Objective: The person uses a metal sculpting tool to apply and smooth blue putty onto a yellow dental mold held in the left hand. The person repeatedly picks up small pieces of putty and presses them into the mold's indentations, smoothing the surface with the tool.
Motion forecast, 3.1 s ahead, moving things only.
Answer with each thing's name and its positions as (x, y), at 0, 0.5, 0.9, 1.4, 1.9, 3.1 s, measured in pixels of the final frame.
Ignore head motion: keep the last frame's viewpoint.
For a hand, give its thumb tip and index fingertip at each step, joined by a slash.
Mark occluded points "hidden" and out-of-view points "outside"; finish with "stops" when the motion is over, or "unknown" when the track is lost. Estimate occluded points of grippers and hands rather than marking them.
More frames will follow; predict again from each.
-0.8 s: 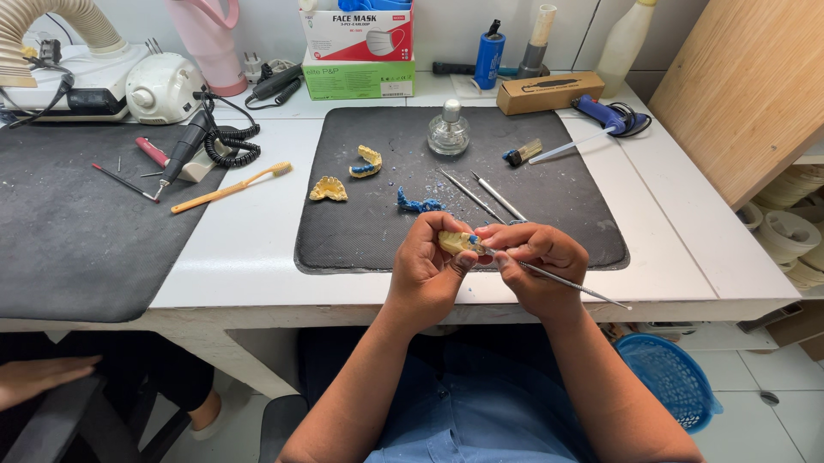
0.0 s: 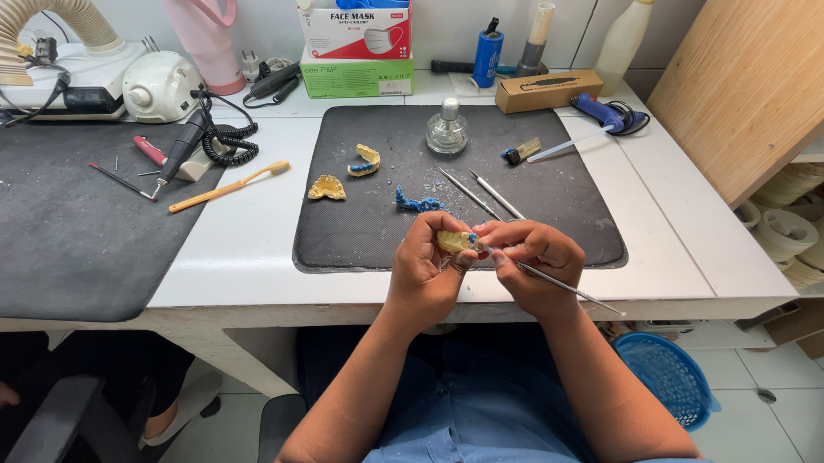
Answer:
yellow dental mold with a dab of blue putty: (458, 242) (460, 242) (461, 242) (467, 242) (466, 238) (476, 245)
long metal sculpting tool: (551, 279) (552, 279) (554, 278) (556, 260) (547, 270) (554, 265)
left hand: (477, 253)/(463, 230) (483, 255)/(467, 233) (483, 256)/(467, 233) (483, 261)/(472, 241) (480, 254)/(469, 242) (498, 273)/(473, 212)
right hand: (494, 255)/(509, 259) (498, 254)/(511, 258) (498, 251)/(512, 256) (519, 230)/(523, 223) (503, 241)/(490, 231) (514, 237)/(503, 223)

